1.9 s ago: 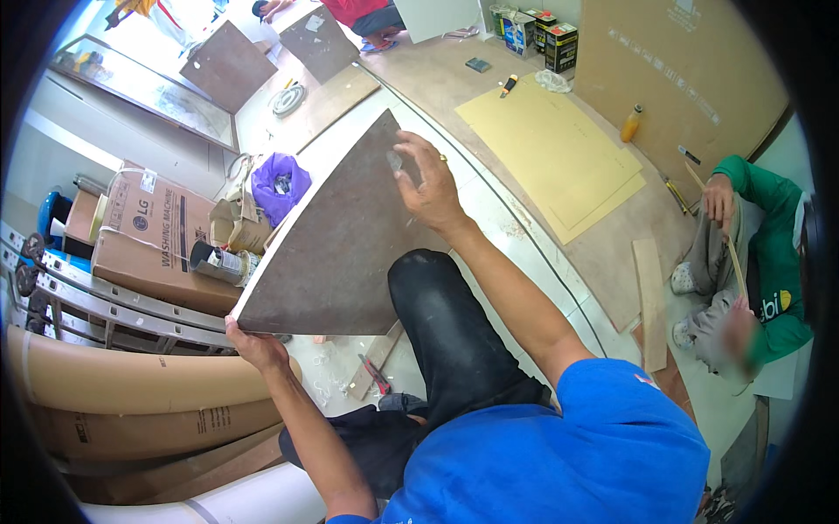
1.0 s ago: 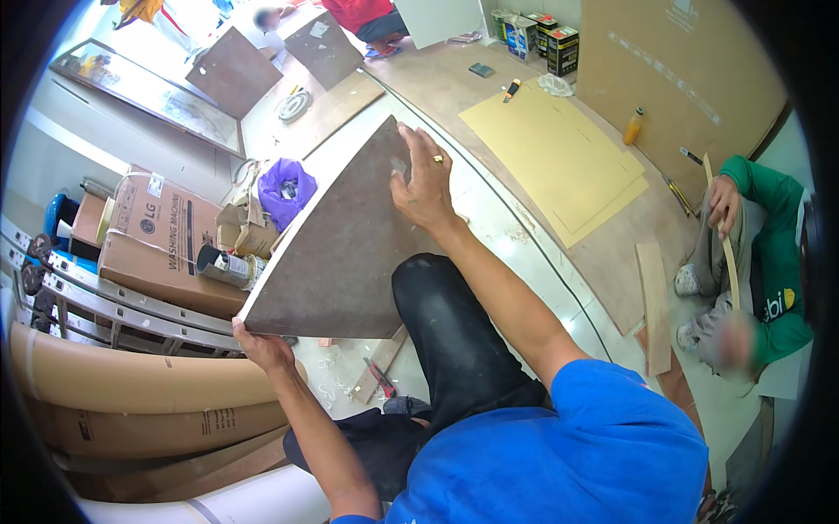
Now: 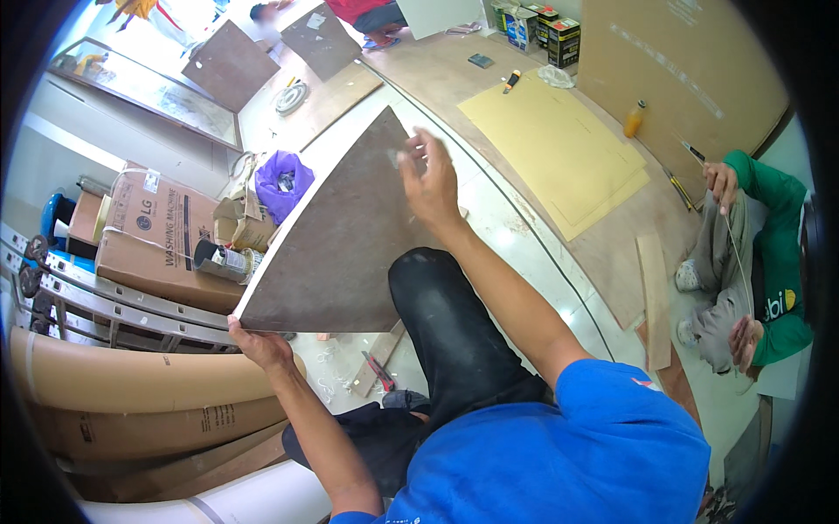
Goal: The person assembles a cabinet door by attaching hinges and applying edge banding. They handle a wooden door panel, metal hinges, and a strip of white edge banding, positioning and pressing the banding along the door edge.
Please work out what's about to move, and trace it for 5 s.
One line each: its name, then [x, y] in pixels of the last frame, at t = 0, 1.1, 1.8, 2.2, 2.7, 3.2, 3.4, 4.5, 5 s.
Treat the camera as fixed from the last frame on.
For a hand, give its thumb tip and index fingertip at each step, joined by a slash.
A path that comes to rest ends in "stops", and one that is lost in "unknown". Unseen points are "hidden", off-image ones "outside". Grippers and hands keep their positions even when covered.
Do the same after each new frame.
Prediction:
brown wooden door panel: [350, 241] [354, 241] [339, 241] [339, 243] [350, 242] [362, 243] [356, 247] [291, 329] [292, 353]
left hand: [229, 319]/[242, 302] [230, 319]/[244, 301] [255, 294]/[248, 308] [295, 239]/[285, 220] [337, 188]/[329, 171] [371, 150]/[349, 153] [361, 146]/[345, 151] [178, 371]/[180, 359] [185, 425]/[184, 408]
right hand: [400, 156]/[418, 130] [446, 216]/[448, 198] [439, 211]/[435, 198] [498, 261]/[498, 257] [512, 312]/[513, 307] [512, 322]/[514, 314] [516, 327]/[517, 318] [424, 256]/[426, 240] [388, 273]/[382, 258]

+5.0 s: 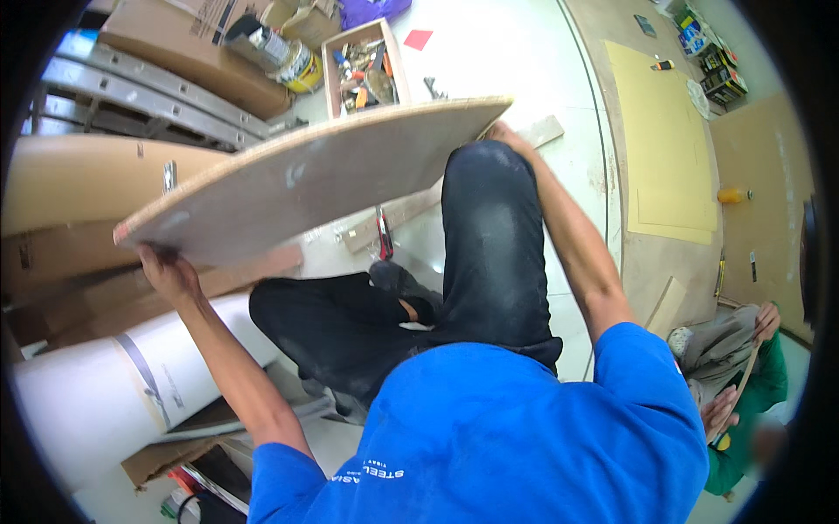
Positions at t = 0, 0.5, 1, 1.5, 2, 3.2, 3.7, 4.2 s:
brown wooden door panel: [312, 181] [376, 143] [393, 136] [396, 134] [391, 137] [389, 146] [393, 143] [359, 162]
left hand: [135, 248]/[140, 219] [214, 181]/[222, 174] [238, 173]/[255, 164] [227, 170]/[246, 162] [224, 166]/[246, 163] [239, 177]/[256, 168] [254, 176]/[269, 170] [218, 205]/[235, 194]
right hand: [468, 142]/[465, 121] [516, 116]/[518, 90] [499, 128]/[519, 92] [477, 102]/[511, 66] [484, 97]/[502, 81] [518, 105]/[524, 80] [524, 100]/[527, 83] [479, 105]/[476, 83]

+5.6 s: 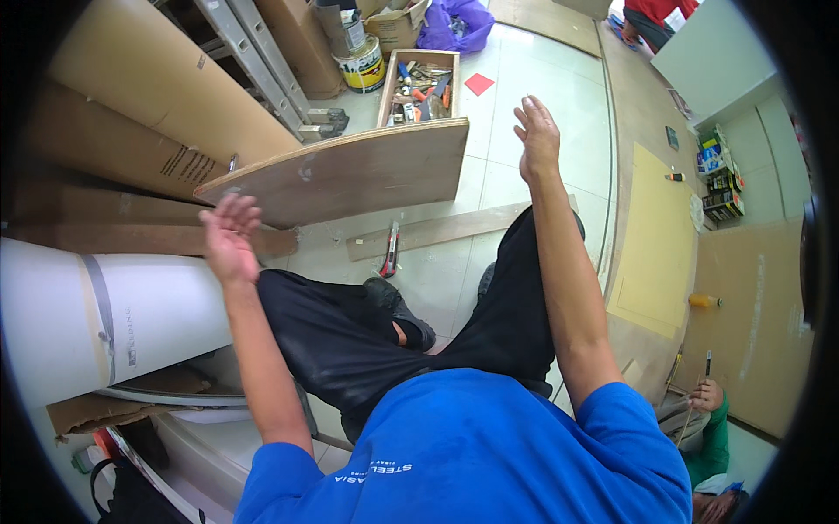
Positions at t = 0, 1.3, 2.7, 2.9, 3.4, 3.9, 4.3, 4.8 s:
left hand: [206, 213]/[233, 193] [423, 238]/[449, 239] [458, 208]/[456, 199] [433, 204]/[434, 189] [421, 210]/[419, 199] [426, 207]/[425, 195] stops
right hand: [523, 103]/[528, 96] [374, 268]/[376, 211] [662, 272]/[616, 221] [649, 270]/[595, 219] [664, 303]/[611, 248] [684, 344]/[657, 296] [650, 323]/[607, 275] [643, 326]/[598, 279]

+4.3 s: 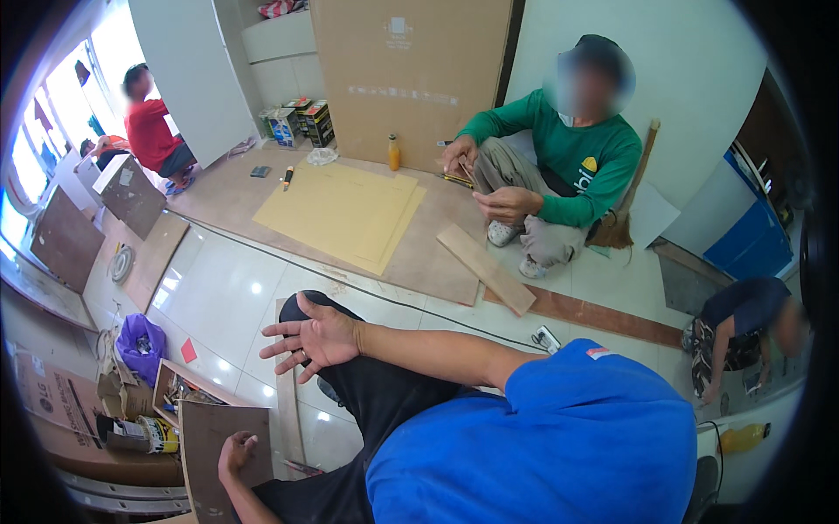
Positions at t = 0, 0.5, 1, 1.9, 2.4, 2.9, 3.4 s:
left hand: [254, 439]/[249, 435] [256, 439]/[250, 434] [257, 440]/[250, 434] [258, 441]/[251, 435] [262, 437]/[255, 433] [258, 437]/[252, 433] [237, 461]/[237, 466]
right hand: [302, 293]/[264, 336] [299, 303]/[266, 345] [301, 305]/[266, 345] [304, 295]/[257, 333] [402, 281]/[395, 289] [376, 333]/[370, 338] [403, 324]/[397, 309]

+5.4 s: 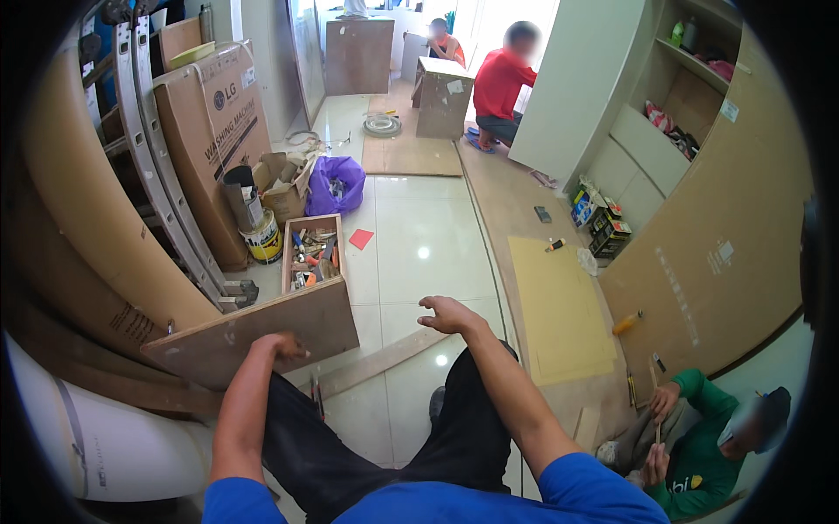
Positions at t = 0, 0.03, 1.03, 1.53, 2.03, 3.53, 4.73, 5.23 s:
left hand: [310, 357]/[302, 349] [310, 357]/[302, 349] [309, 353]/[302, 346] [308, 351]/[300, 344] [307, 350]/[298, 346] [284, 333]/[281, 329] [291, 339]/[281, 337] [311, 351]/[302, 348]
right hand: [420, 320]/[422, 302] [420, 320]/[422, 303] [422, 323]/[425, 308] [421, 325]/[423, 308] [422, 325]/[424, 309] [405, 323]/[409, 314] [401, 324]/[406, 315] [426, 320]/[428, 306]

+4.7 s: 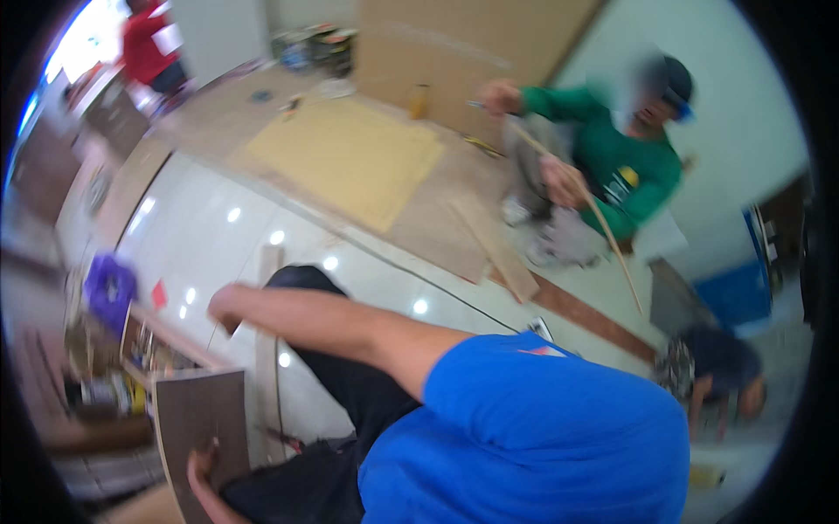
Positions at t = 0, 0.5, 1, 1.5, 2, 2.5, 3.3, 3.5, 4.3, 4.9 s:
left hand: [216, 436]/[213, 440] [230, 428]/[227, 429] [224, 426]/[221, 425] [224, 427]/[219, 426] [228, 426]/[226, 430] [224, 421]/[223, 426] [222, 424]/[221, 428] [221, 427]/[219, 428] stops
right hand: [235, 336]/[233, 322] [236, 319]/[229, 304] [236, 316]/[230, 301] [234, 321]/[228, 302] [231, 317]/[224, 301] [237, 310]/[229, 297] [241, 312]/[235, 296] stops

